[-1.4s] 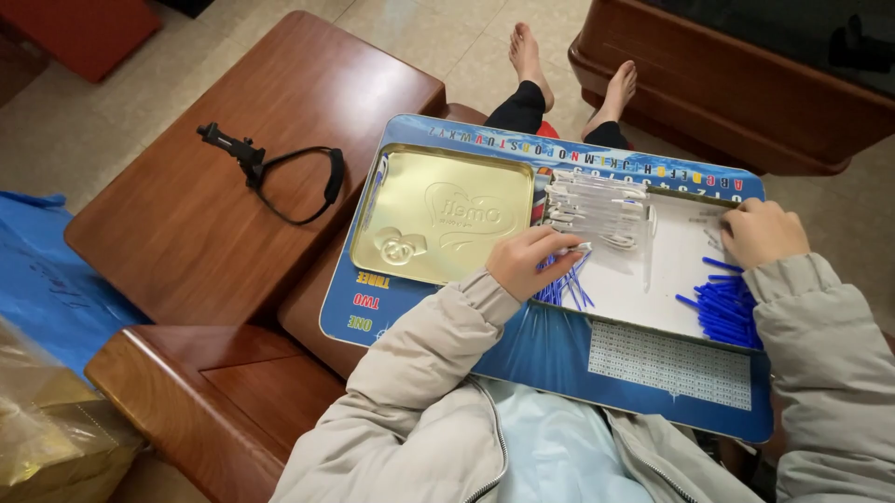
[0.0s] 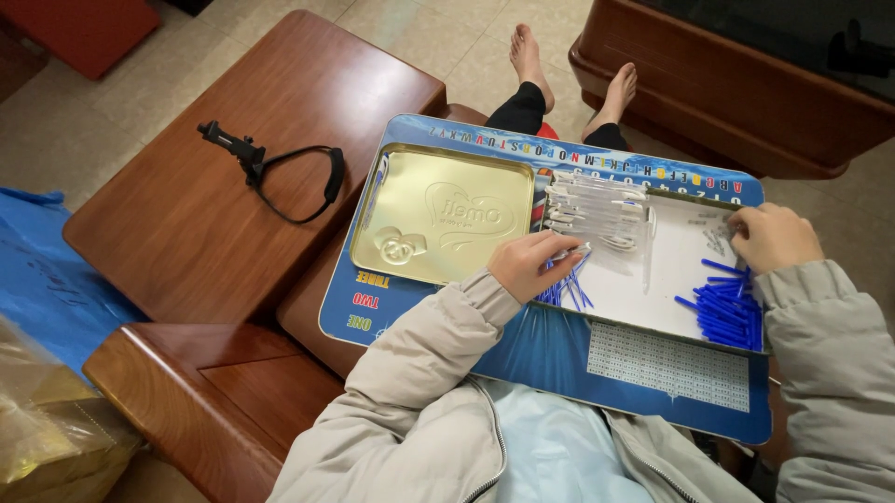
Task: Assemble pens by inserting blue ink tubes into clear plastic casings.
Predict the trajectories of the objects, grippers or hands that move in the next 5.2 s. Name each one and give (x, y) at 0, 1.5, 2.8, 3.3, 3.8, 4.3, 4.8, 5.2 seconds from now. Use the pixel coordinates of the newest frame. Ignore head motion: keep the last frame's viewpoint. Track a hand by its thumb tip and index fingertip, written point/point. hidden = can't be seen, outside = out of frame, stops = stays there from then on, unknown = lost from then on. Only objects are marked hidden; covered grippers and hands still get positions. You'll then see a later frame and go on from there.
clear pen casing with white clip: (571, 253) (571, 256) (557, 240) (558, 243) (556, 244) (559, 246) (561, 253) (554, 252)
thin blue ink tube: hidden hidden (575, 280) (607, 253) (624, 237) (624, 238) (589, 251) (552, 253)
left hand: (579, 261)/(579, 246) (579, 259)/(588, 250) (570, 242)/(570, 228) (570, 246)/(571, 229) (570, 242)/(569, 238) (571, 245)/(571, 240) (578, 252)/(578, 242) (573, 255)/(573, 240)
right hand: (738, 235)/(731, 227) (597, 268)/(596, 249) (572, 289)/(583, 289) (632, 258)/(629, 255) (660, 232)/(649, 234) (660, 230)/(645, 235) (626, 252)/(616, 245) (665, 249)/(676, 222)

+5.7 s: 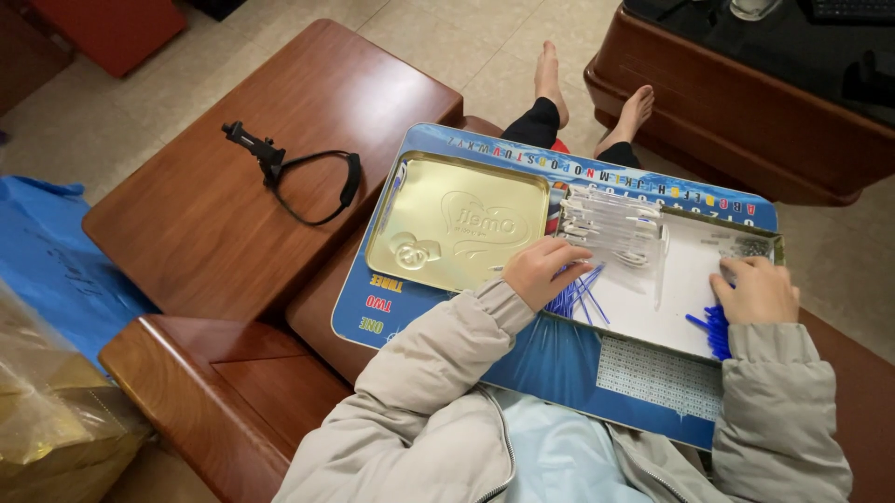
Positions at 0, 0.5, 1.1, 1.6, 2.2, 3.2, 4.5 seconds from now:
clear pen casing with white clip: (569, 267) (570, 268) (569, 267) (569, 265) (572, 273) (573, 274) (542, 254)
blue plastic pen plunger: hidden hidden (735, 287) (717, 269) (615, 275) (609, 274) hidden
left hand: (589, 268)/(587, 256) (589, 270)/(587, 258) (589, 269)/(587, 259) (589, 268)/(588, 257) (604, 275)/(610, 267) (605, 279)/(606, 271) (540, 222)/(545, 264)
right hand: (713, 273)/(722, 261) (703, 306)/(710, 302) (717, 307)/(718, 305) (713, 260)/(716, 244) (632, 273)/(636, 260) (619, 281)/(620, 267) (622, 278)/(606, 265)

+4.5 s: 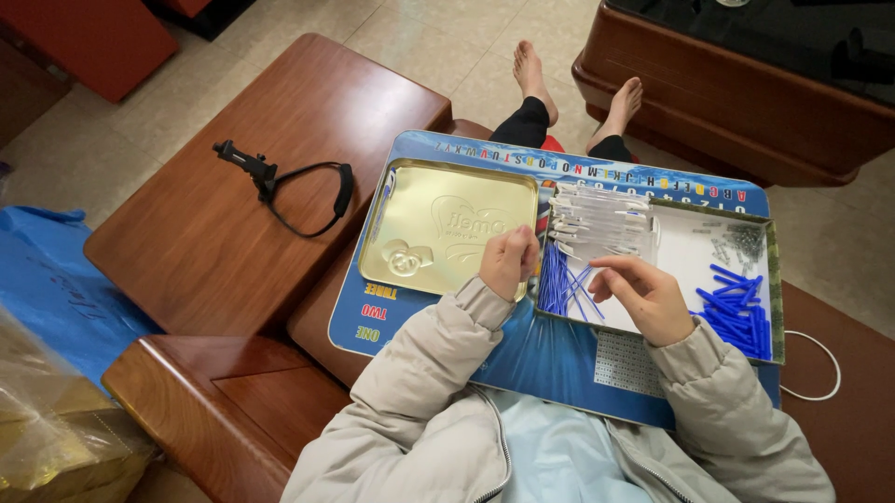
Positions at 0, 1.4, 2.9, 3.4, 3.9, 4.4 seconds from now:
clear pen casing with white clip: (527, 254) (528, 255) (425, 202) (435, 212) (406, 200) (385, 207)
left hand: (523, 222)/(531, 264) (513, 218)/(523, 260) (425, 205)/(419, 198) (413, 229)/(411, 222) (396, 226)/(399, 221) (393, 216)/(388, 223)

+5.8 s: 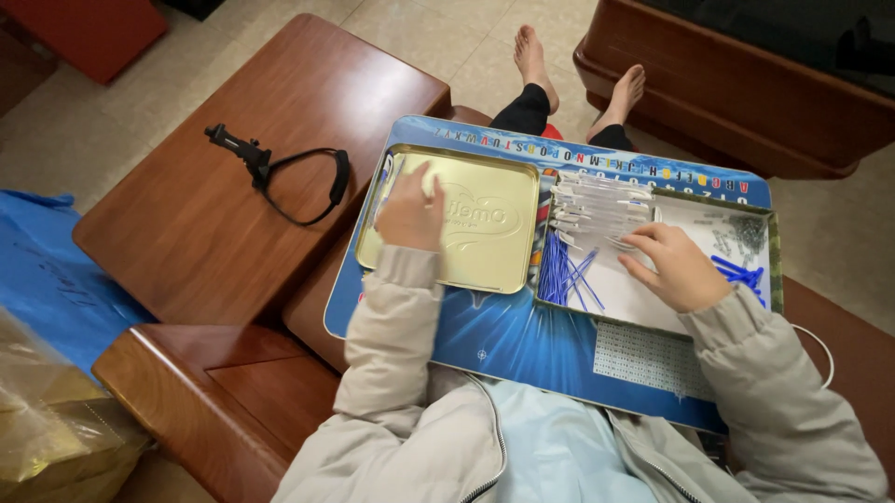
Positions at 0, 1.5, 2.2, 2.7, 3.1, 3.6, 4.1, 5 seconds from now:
clear pen casing with white clip: (618, 243) (547, 237) (566, 265) (565, 264) (563, 263) (559, 253) (561, 259) (560, 262)
left hand: (438, 182)/(430, 165) (548, 237)/(548, 231) (568, 273)/(551, 266) (566, 270)/(548, 266) (565, 270)/(547, 266) (564, 261)/(569, 247) (570, 265)/(575, 252) (570, 268)/(584, 254)
right hand: (623, 258)/(625, 240) (610, 260)/(600, 250) (710, 228)/(716, 237) (710, 223)/(710, 244) (709, 220)/(709, 235) (717, 223)/(716, 222) (606, 269)/(596, 257) (582, 262)/(572, 243)

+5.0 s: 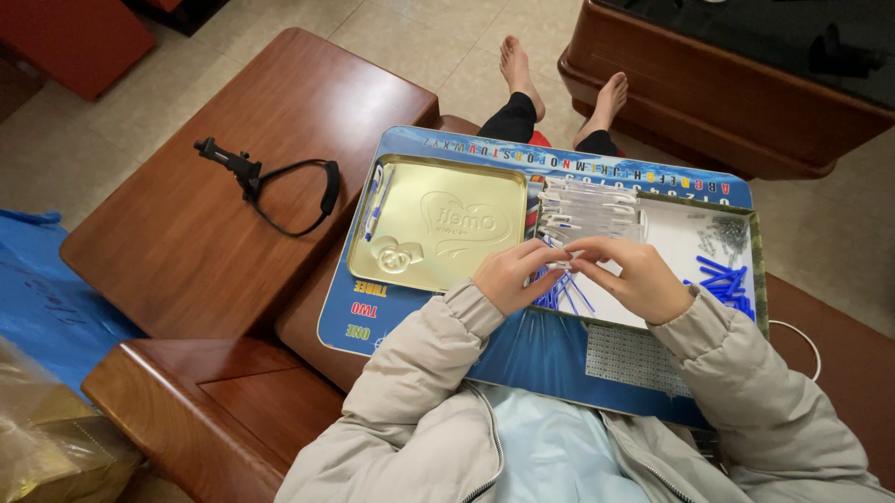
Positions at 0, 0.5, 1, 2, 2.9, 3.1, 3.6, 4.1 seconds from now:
clear pen casing with white clip: (551, 264) (548, 258) (535, 245) (541, 246) (538, 249) (538, 250) (540, 252) (539, 262)
thin blue ink tube: hidden hidden hidden (579, 275) (599, 251) (603, 244) (609, 234) (609, 230)
left hand: (561, 270)/(574, 255) (555, 262)/(566, 248) (546, 248)/(552, 230) (547, 251)/(552, 235) (546, 253)/(550, 238) (547, 256)/(551, 241) (545, 258)/(555, 245) (557, 263)/(559, 255)
right hand: (572, 263)/(562, 245) (594, 295)/(599, 281) (594, 296)/(601, 291) (581, 271)/(585, 268) (602, 284)/(592, 273) (603, 276)/(592, 257) (603, 245)/(595, 241) (604, 235)/(598, 227)

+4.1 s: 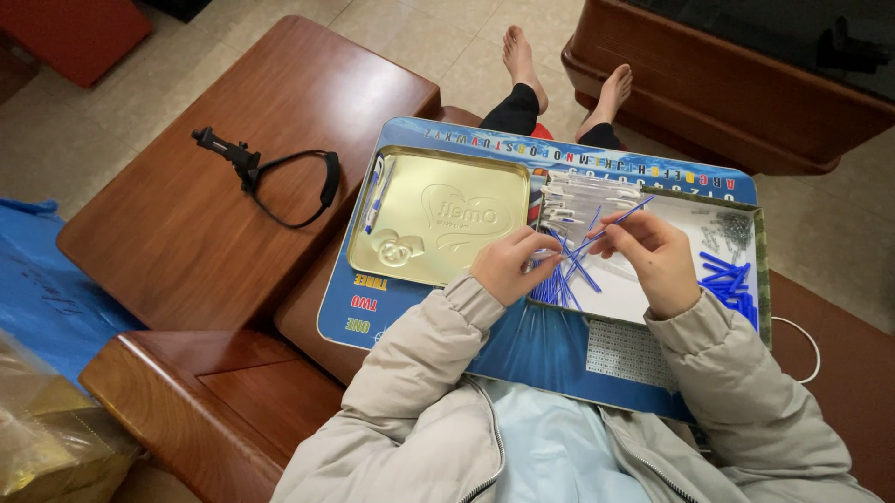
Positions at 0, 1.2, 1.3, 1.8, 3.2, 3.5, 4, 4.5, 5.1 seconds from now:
thin blue ink tube: (613, 224) (609, 230) (609, 230) (538, 250) hidden hidden hidden hidden hidden
blue plastic pen plunger: hidden hidden hidden hidden (715, 262) (605, 257) (586, 265) stops
right hand: (608, 228)/(601, 220) (607, 232)/(603, 228) (607, 233)/(603, 229) (634, 257)/(633, 242) (687, 253)/(681, 238) (625, 257)/(631, 240) (599, 269)/(603, 256) (601, 264)/(599, 254) (596, 272)/(595, 259)

